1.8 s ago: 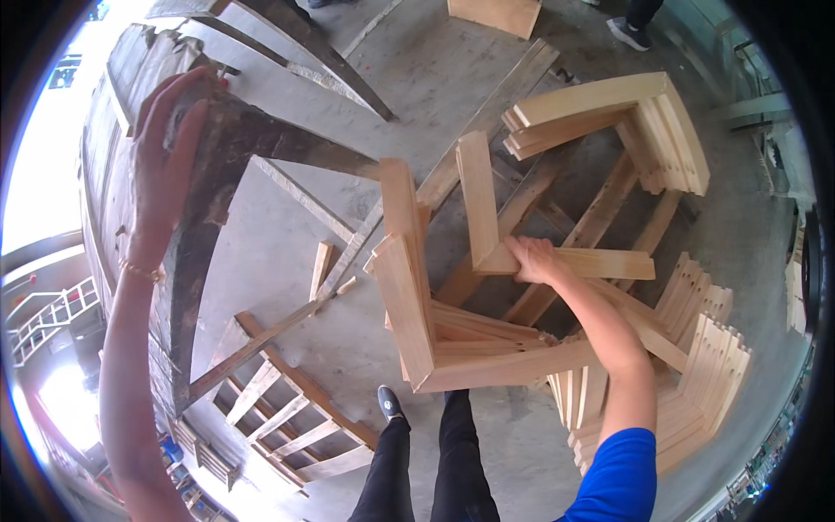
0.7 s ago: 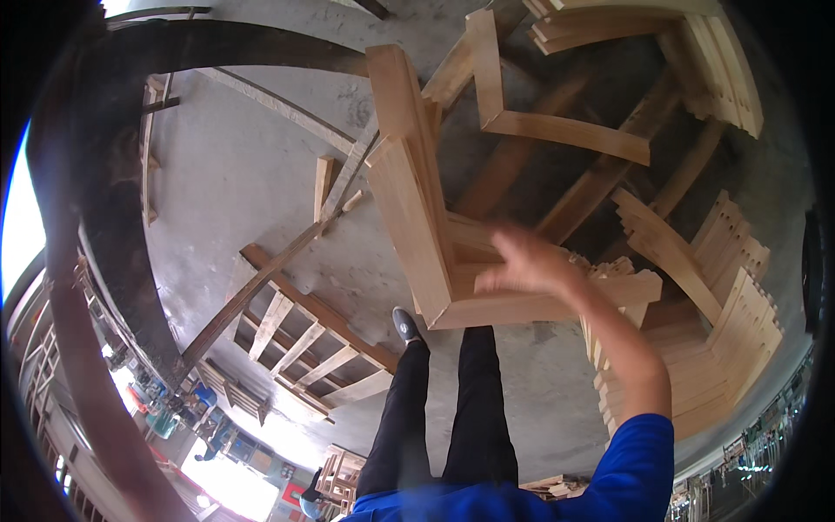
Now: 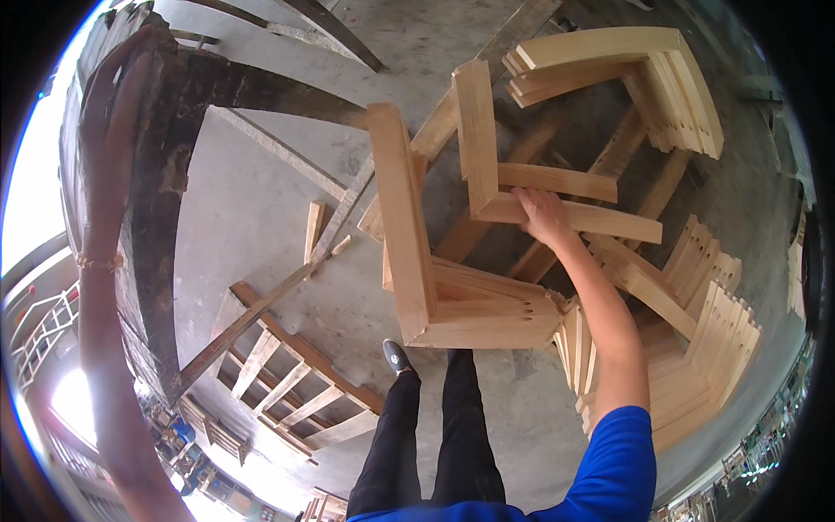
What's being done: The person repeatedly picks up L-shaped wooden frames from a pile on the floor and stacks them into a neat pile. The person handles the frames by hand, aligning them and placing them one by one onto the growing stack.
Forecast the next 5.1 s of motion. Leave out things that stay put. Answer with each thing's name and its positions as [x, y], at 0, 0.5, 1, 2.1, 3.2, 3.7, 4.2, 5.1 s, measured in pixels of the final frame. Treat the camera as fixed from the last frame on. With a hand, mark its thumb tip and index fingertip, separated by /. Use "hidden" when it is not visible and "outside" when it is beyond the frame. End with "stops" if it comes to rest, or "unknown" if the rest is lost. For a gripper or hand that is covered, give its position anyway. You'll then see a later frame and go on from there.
L-shaped wooden frame: [506, 207] [499, 187] stops
L-shaped wooden frame: [415, 298] [415, 298] [415, 298] [482, 375] [59, 226] [69, 177] stops
L-shaped wooden frame: hidden hidden hidden [408, 304] [408, 304] [408, 304] [412, 293] [408, 452]
right hand: [524, 221]/[514, 190] [499, 216]/[499, 183] [425, 381]/[423, 376] [496, 371]/[491, 356] [323, 420]/[324, 380] [429, 397]/[435, 377] [404, 291]/[441, 261] [458, 434]/[472, 429]

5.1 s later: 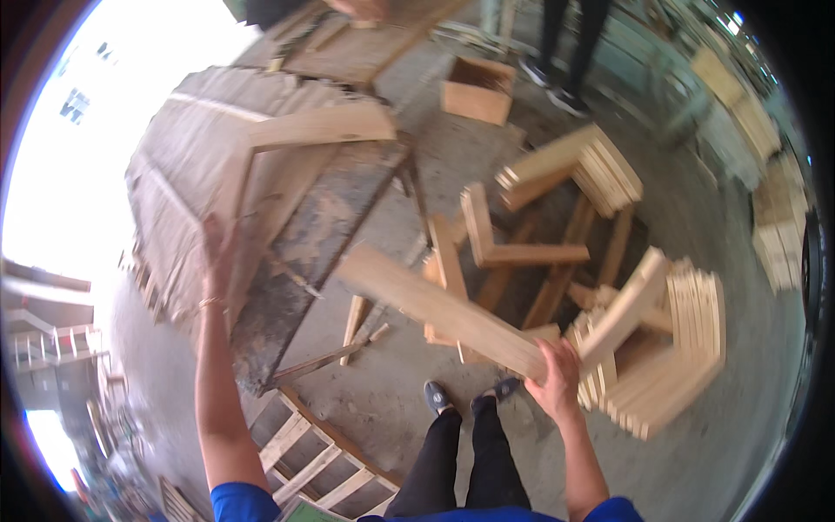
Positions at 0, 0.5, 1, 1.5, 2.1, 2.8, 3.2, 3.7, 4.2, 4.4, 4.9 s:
L-shaped wooden frame: [511, 348] [542, 408] [534, 333] [478, 299] [528, 290] [524, 250] [519, 247] [527, 240] stops
L-shaped wooden frame: [451, 277] [451, 277] [451, 277] [451, 277] [451, 277] [451, 277] [451, 277] [451, 277] [508, 304] [520, 303] [525, 230]
left hand: [244, 226]/[222, 216] [481, 441]/[494, 398] [505, 431]/[508, 408] [466, 406]/[459, 390] [494, 335]/[454, 313] [491, 345]/[453, 319] [495, 345]/[456, 321] [493, 342]/[454, 320] [473, 346]/[458, 317] [484, 388]/[503, 366] [505, 337]/[500, 325]
right hand: [534, 376]/[543, 339] [531, 427]/[526, 397] [532, 391]/[531, 355] [448, 342]/[464, 313] [545, 307]/[535, 288] [536, 258]/[525, 248] [525, 260]/[518, 244] [512, 365]/[511, 337] [517, 380]/[509, 361] [542, 428]/[528, 400] [571, 348]/[582, 331]

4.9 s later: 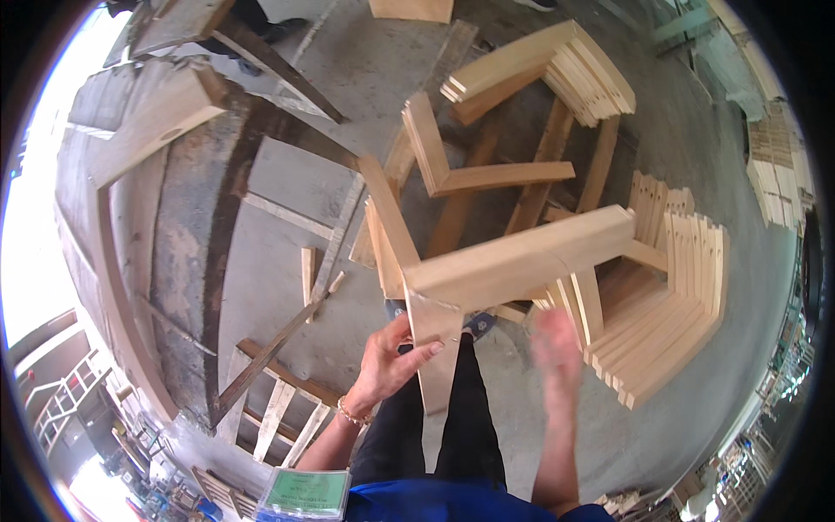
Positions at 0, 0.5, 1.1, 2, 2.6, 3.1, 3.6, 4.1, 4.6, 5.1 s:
L-shaped wooden frame: [434, 313] [146, 294] [72, 228] [87, 228] stops
L-shaped wooden frame: [406, 254] [406, 254] [406, 254] [456, 295] [579, 416] [569, 507] [448, 219] [451, 172] [456, 177] [456, 177]
L-shaped wooden frame: hidden hidden hidden [418, 287] [418, 287] [418, 287] [418, 287] [418, 287] [413, 278] [302, 242]
left hand: [438, 347]/[432, 321] [244, 379]/[176, 347] [104, 288]/[90, 268] [106, 276]/[103, 271] [122, 265]/[114, 256] [108, 276]/[101, 272] [95, 284]/[84, 279] [97, 296]/[95, 282] [97, 292]/[95, 277] [123, 287]/[88, 273]
right hand: [530, 352]/[546, 316] [294, 454]/[281, 393] [434, 348]/[442, 333] [487, 291]/[485, 282] [624, 319]/[571, 280] [579, 401]/[526, 294] [418, 200]/[444, 165] [411, 194]/[434, 158] [442, 292]/[435, 263] [350, 349]/[398, 253]

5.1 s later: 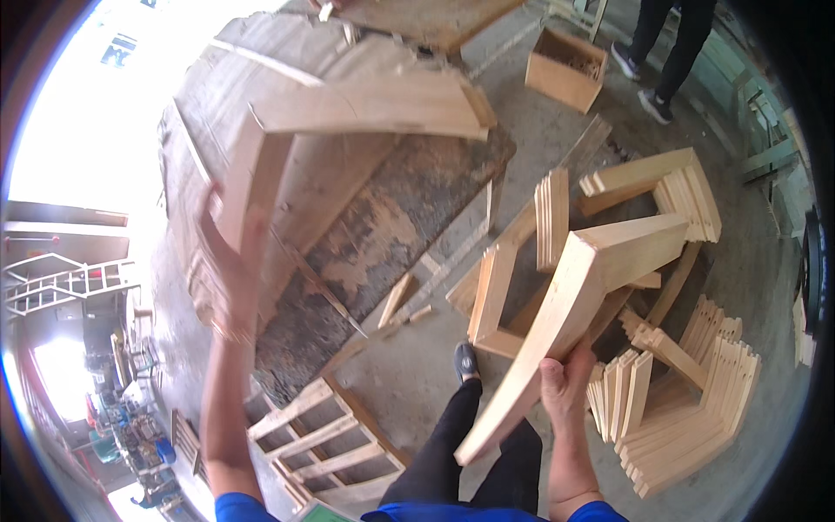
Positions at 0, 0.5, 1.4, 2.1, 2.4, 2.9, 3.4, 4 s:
L-shaped wooden frame: [574, 284] [229, 151] stops
L-shaped wooden frame: [498, 342] [498, 342] [498, 342] [498, 339] [499, 344] [575, 262] [579, 252] hidden
L-shaped wooden frame: hidden hidden hidden hidden hidden [499, 349] [499, 348] [575, 252]
left hand: [271, 232]/[232, 195] [267, 369]/[209, 325] [383, 387]/[380, 364] [465, 436]/[456, 418] [466, 434]/[459, 421] stops
right hand: [536, 371]/[565, 312] [256, 343]/[280, 232] [469, 394]/[467, 388] [510, 359]/[516, 330] [512, 361]/[515, 338] [592, 276]/[591, 250] [517, 362]/[519, 337] [593, 269]/[593, 243]

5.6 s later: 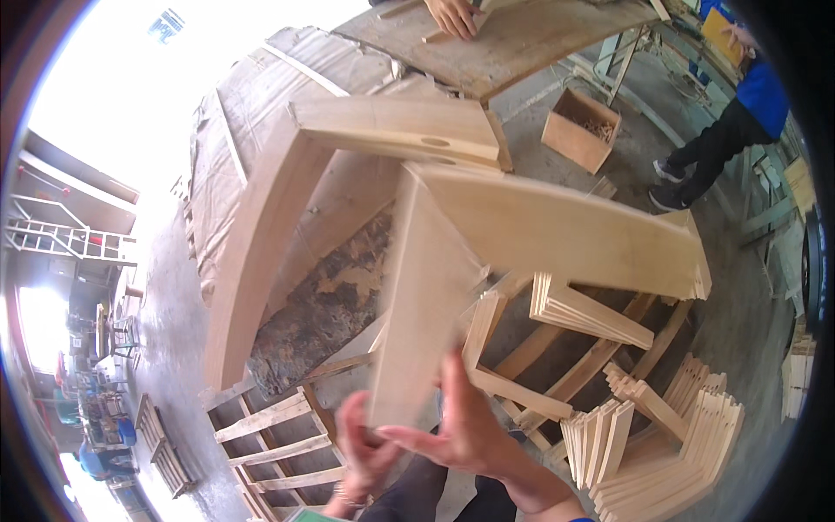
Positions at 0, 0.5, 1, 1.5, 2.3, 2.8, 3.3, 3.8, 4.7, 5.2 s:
L-shaped wooden frame: [277, 149] [277, 149] [277, 149] [277, 149] [277, 149] [277, 149] [277, 149] [277, 149] [277, 149] [292, 160]
L-shaped wooden frame: [431, 254] [262, 145] [260, 137] [260, 137] [260, 137] [260, 137] [260, 137] [260, 137] [260, 137] [288, 153]
L-shaped wooden frame: [488, 381] [488, 381] [488, 381] [486, 380] [568, 295] [568, 295] [568, 295] hidden hidden hidden
L-shaped wooden frame: hidden hidden hidden hidden [490, 366] [472, 377] [529, 355] [580, 291] [555, 302] [555, 302]
left hand: [407, 433]/[360, 396] [213, 283]/[197, 259] [440, 487]/[428, 461] [447, 482]/[439, 462] [441, 481]/[433, 462] [440, 483]/[434, 463] [441, 484]/[433, 465] [442, 484]/[436, 466] [452, 457]/[446, 443] [232, 362]/[225, 341]
right hand: [385, 436]/[438, 332] [403, 439]/[404, 407] [498, 421]/[513, 395] [500, 394]/[501, 373] [547, 345]/[550, 326] [484, 399]/[485, 386] [540, 402]/[542, 379] [601, 310]/[608, 282] [529, 355]/[534, 338] [319, 142]/[338, 152]

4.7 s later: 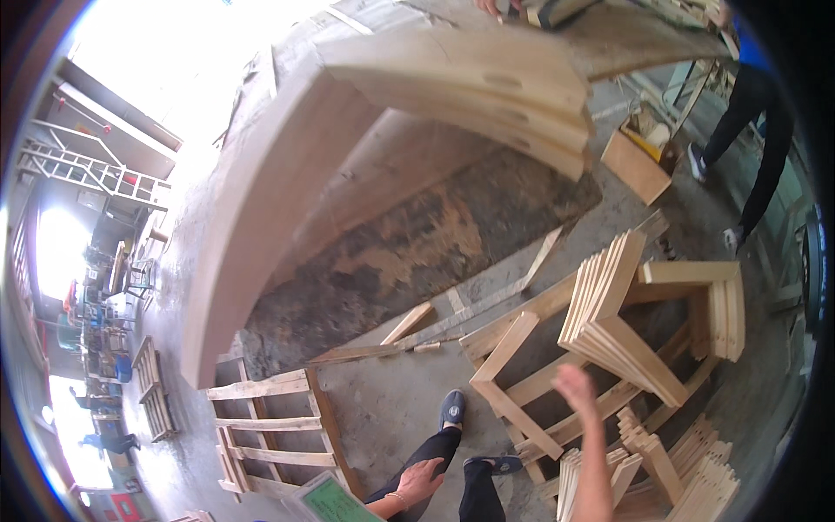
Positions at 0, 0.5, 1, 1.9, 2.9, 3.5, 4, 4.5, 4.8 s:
L-shaped wooden frame: [355, 133] [394, 144] [442, 201] [532, 327] [496, 397] [481, 397] [479, 399] [478, 398] [476, 389]
L-shaped wooden frame: [337, 123] [382, 134] [437, 203] [545, 363] [497, 403] [477, 401] [474, 404] [472, 402] [471, 393]
L-shaped wooden frame: [317, 111] [370, 125] [429, 199] [553, 382] [500, 412] [472, 406] [470, 408] [469, 408] [467, 399]
L-shaped wooden frame: [290, 102] [328, 108] [335, 101] [573, 417] [488, 399] [487, 406] [469, 400] [468, 401] [482, 406]
left hand: [445, 475]/[443, 458] [220, 333]/[221, 307] [260, 398]/[220, 335] outside/[522, 485] [476, 384]/[487, 391] [471, 371]/[461, 371] [473, 346]/[477, 353] [475, 347]/[477, 354] [482, 361]/[468, 352]
right hand: [555, 383]/[562, 366] [364, 90]/[387, 113] [317, 68]/[360, 78] [520, 480]/[521, 428] [481, 389]/[494, 383] [522, 387]/[525, 391] [482, 354]/[505, 357] [504, 349]/[510, 351] [508, 351]/[512, 357]

